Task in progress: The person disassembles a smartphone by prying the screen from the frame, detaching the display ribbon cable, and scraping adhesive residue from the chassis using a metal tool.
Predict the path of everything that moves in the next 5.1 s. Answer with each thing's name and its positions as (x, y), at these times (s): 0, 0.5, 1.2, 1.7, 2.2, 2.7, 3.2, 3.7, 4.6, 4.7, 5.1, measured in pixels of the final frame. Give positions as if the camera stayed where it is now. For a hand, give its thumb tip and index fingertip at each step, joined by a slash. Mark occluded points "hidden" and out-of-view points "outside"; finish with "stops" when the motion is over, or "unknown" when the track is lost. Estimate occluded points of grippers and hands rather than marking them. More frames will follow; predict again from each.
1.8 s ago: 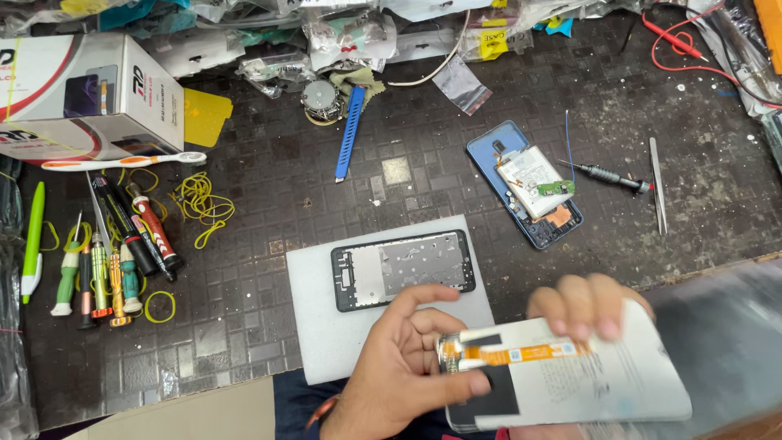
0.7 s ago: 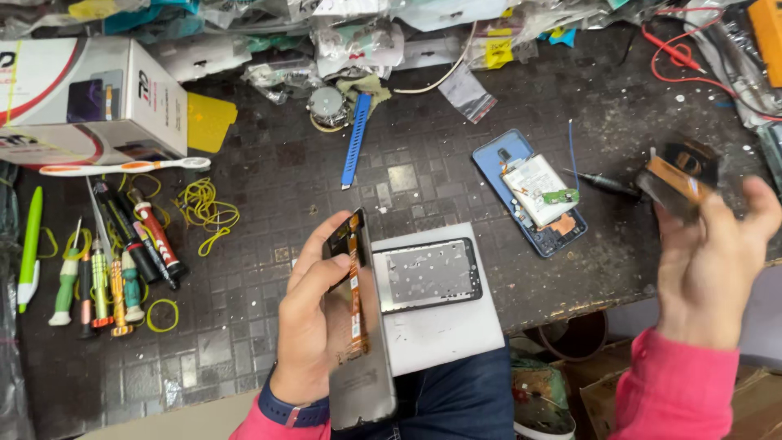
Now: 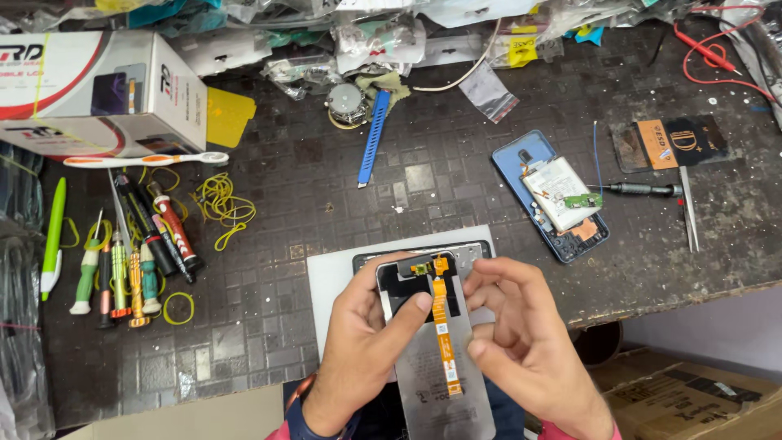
phone display panel with orange ribbon cable: (437, 352) (462, 378) (445, 328) (438, 320) (437, 320) (440, 318) (442, 318) (444, 318) (443, 313) stops
small blue tape piece: hidden hidden (454, 246) (433, 245) hidden hidden hidden hidden hidden hidden (621, 205)
left hand: (427, 296)/(424, 256) (453, 322)/(468, 303) (453, 257)/(428, 287) (446, 254)/(450, 232) (448, 257)/(457, 245) (447, 250)/(455, 236) (449, 250)/(454, 237) (448, 249)/(453, 230) (441, 252)/(430, 241) (443, 252)/(430, 238) (438, 249)/(433, 228)
right hand: (471, 349)/(481, 263) (480, 304)/(480, 299) (505, 303)/(528, 257) (466, 252)/(482, 238) (460, 251)/(470, 232) (460, 249)/(474, 234) (459, 249)/(467, 242) (457, 247)/(465, 247) (462, 258)/(471, 250) (469, 254)/(479, 247) (640, 229)/(649, 225)

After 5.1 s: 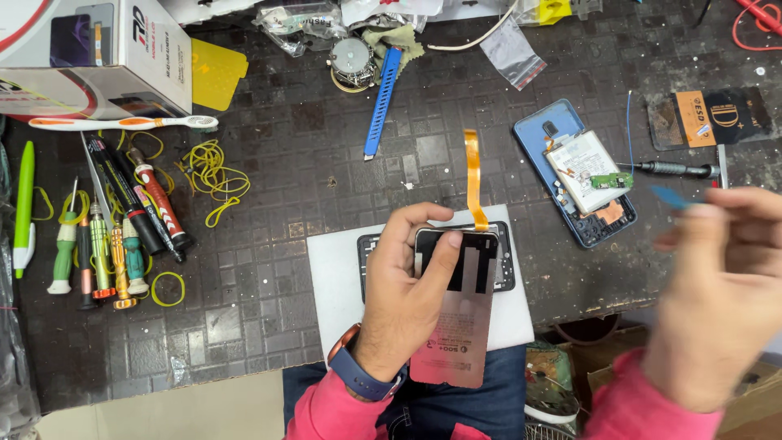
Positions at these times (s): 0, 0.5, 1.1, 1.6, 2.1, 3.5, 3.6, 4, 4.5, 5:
phone display panel with orange ribbon cable: (455, 306) (446, 306) (453, 314) (470, 319) (465, 314) (460, 317) (460, 317) (458, 315) (445, 315) (443, 290)
small blue tape piece: (668, 196) (726, 261) stops
left hand: (455, 237)/(450, 213) (451, 241)/(444, 215) (461, 256)/(452, 228) (481, 281)/(481, 274) (475, 273)/(481, 257) (468, 282)/(478, 266) (467, 280)/(477, 264) (461, 276)/(477, 259) (445, 263)/(467, 255) (427, 245)/(439, 226)
right hand: (687, 224)/(699, 220) (776, 288)/(750, 281) (495, 258)/(504, 238) (493, 250)/(512, 233) (484, 251)/(497, 236) (481, 277)/(486, 252) (481, 282)/(487, 255) (490, 299)/(478, 273) (487, 325)/(465, 293) (470, 386)/(493, 378)

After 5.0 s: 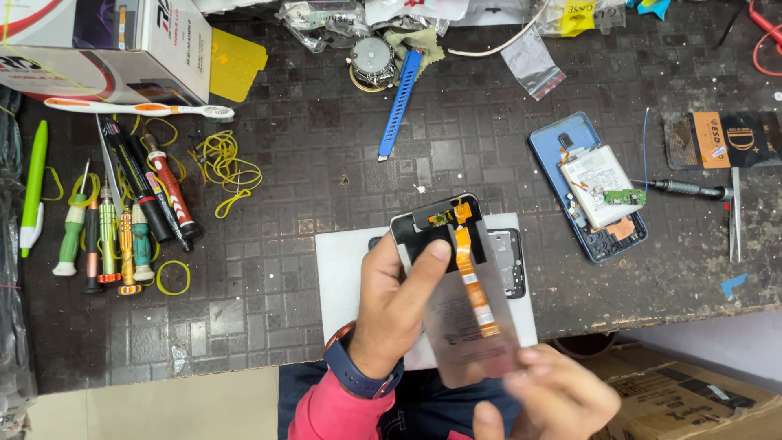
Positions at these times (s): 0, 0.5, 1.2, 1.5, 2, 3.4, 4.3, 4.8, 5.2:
phone display panel with orange ribbon cable: (457, 291) (536, 299) (571, 393) (724, 328) (665, 284) (458, 116) stops
black phone chassis frame: (503, 263) (503, 263) (503, 263) (503, 263) (503, 263) (458, 275) (435, 275) (436, 265) (436, 265)
left hand: (442, 246)/(454, 228) (464, 258)/(451, 268) (496, 317)/(488, 269) (424, 291)/(422, 253) (397, 287)/(394, 250) (360, 279)/(385, 257) (371, 254)/(379, 261) (385, 232)/(393, 244) (408, 223)/(411, 226)
right hand: (476, 390)/(501, 382) (596, 334)/(599, 306) (538, 419)/(607, 349) (637, 353)/(703, 246) (639, 312)/(639, 217) (476, 314)/(488, 228) (475, 283)/(477, 288) (746, 290)/(775, 271) (735, 258)/(749, 250)

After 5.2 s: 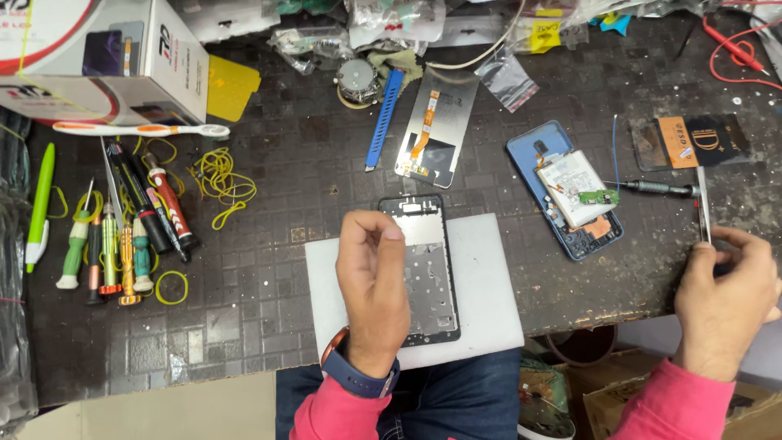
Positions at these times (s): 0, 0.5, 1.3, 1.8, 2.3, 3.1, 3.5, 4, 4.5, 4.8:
black phone chassis frame: (422, 270) (430, 267) (434, 280) (434, 286) (423, 288) stops
metal tweezers: (704, 208) (712, 211) (686, 271) (660, 332) (494, 365) (482, 365) (486, 337) (489, 294) (490, 282) (495, 300)
left hand: (394, 230)/(396, 232) (468, 279)/(388, 184) (454, 224)/(439, 206) (451, 228)/(430, 209) (435, 228)/(410, 215) (438, 241)/(410, 221) stops
right hand: (704, 255)/(716, 248) (713, 229)/(726, 219) (772, 271)/(739, 264) (669, 354)/(646, 333) (482, 353)/(492, 346) (475, 354)/(484, 347) (473, 332)/(478, 326) (479, 312)/(485, 302) (478, 306)/(483, 298) (480, 316)/(485, 308)

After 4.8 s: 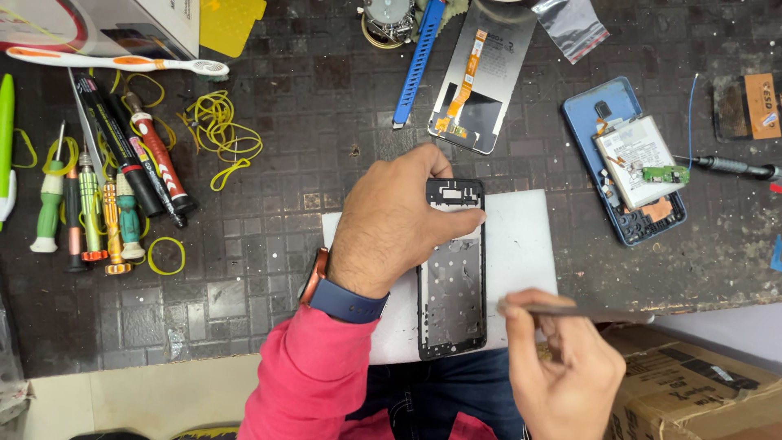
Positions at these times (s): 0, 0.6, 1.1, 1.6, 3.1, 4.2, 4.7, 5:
black phone chassis frame: (453, 270) (454, 269) (451, 271) (452, 273) (454, 278) (451, 282) (471, 238) (465, 203)
metal tweezers: (577, 312) (572, 269) (573, 266) (571, 258) (571, 219) (571, 160) (625, 164) (629, 168)
left hand: (480, 214)/(443, 183) (476, 215)/(442, 190) (475, 215)/(439, 192) (476, 215)/(441, 185) (473, 215)/(440, 185) (477, 228)/(442, 189) (482, 181)/(442, 182) (458, 161)/(455, 105)
right hand: (516, 301)/(523, 292) (516, 277)/(522, 265) (515, 272)/(517, 259) (515, 265)/(516, 253) (509, 230)/(510, 218) (511, 178)/(514, 167) (567, 175)/(551, 173) (570, 175)/(554, 174)

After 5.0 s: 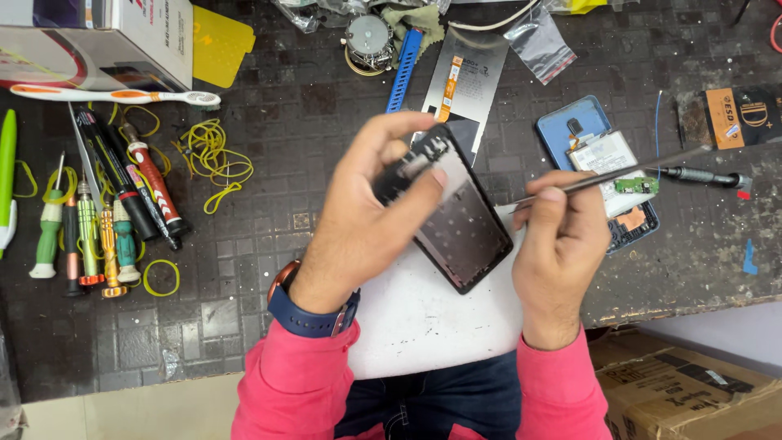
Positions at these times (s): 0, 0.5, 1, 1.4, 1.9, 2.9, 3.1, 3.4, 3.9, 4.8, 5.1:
black phone chassis frame: (450, 214) (441, 226) (402, 306) (398, 301) stops
metal tweezers: (605, 177) (596, 176) (578, 207) (537, 322) (528, 321) (524, 306) (520, 302) (529, 293) (535, 280) (518, 251) (473, 250)
left hand: (442, 175)/(437, 123) (487, 313)/(489, 211) (476, 337)/(411, 250) (467, 318)/(404, 241) (462, 319)/(404, 243) (455, 317)/(405, 241) (454, 315)/(406, 240) (454, 313)/(403, 235) (455, 313)/(400, 234) (457, 315)/(402, 238) (460, 319)/(408, 241)
right hand: (550, 185)/(535, 185) (535, 183)/(529, 179) (524, 197)/(529, 185) (496, 292)/(515, 291) (489, 286)/(513, 295) (486, 277)/(499, 285) (484, 274)/(495, 280) (484, 268)/(498, 275) (484, 260)/(504, 266) (500, 256)/(503, 234) (471, 255)/(469, 231)

